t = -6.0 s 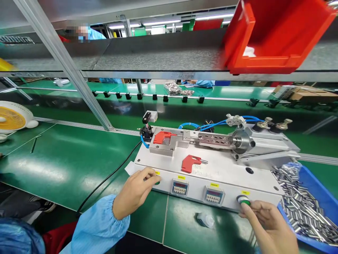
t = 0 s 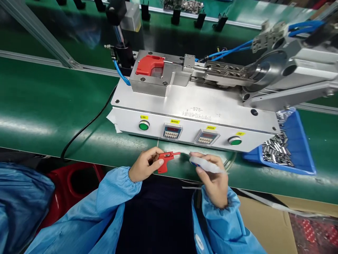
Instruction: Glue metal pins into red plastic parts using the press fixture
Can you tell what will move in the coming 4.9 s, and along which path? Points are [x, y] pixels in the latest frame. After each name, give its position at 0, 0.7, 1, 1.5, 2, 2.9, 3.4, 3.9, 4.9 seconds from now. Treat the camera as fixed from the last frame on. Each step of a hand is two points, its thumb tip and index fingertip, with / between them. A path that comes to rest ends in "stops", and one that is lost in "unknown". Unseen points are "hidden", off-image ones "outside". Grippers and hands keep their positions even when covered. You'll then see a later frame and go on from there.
red plastic part: [165, 160] [164, 159] [163, 159] [163, 159] [164, 159] [161, 167] [162, 165] [167, 160] [166, 159]
metal pin: hidden hidden hidden hidden hidden hidden [279, 139] [255, 117] [179, 49]
right hand: [197, 163]/[199, 159] [196, 159]/[198, 166] [194, 158]/[198, 167] [193, 157]/[196, 166] [198, 160]/[199, 154] [282, 145]/[276, 143] [273, 133]/[282, 139] unknown

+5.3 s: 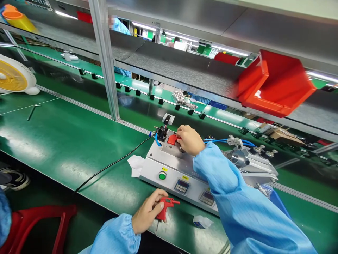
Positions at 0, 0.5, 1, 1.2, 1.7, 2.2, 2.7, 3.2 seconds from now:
red plastic part: [173, 140] [191, 162] [194, 165] stops
red plastic part: [165, 207] [159, 204] [182, 139] [182, 140] [181, 141] [177, 143] stops
left hand: [163, 200]/[166, 199] [163, 206]/[163, 198] [179, 140]/[180, 135] [179, 140]/[178, 139] [182, 153]/[180, 141] [162, 173]/[162, 167] [158, 174]/[153, 155] [187, 180]/[190, 174]
right hand: [178, 139]/[176, 139] [198, 159]/[195, 158] [227, 194]/[220, 185] [243, 205]/[238, 197] [236, 200]/[246, 191] [231, 203]/[261, 203] [225, 206]/[257, 203] [224, 208]/[253, 207]

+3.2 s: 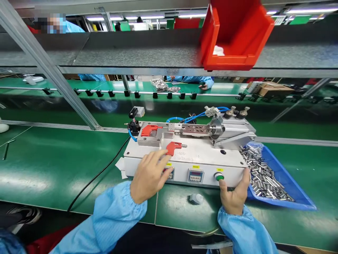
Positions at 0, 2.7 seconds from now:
left hand: [167, 163]/[169, 156] [150, 217]/[157, 208]

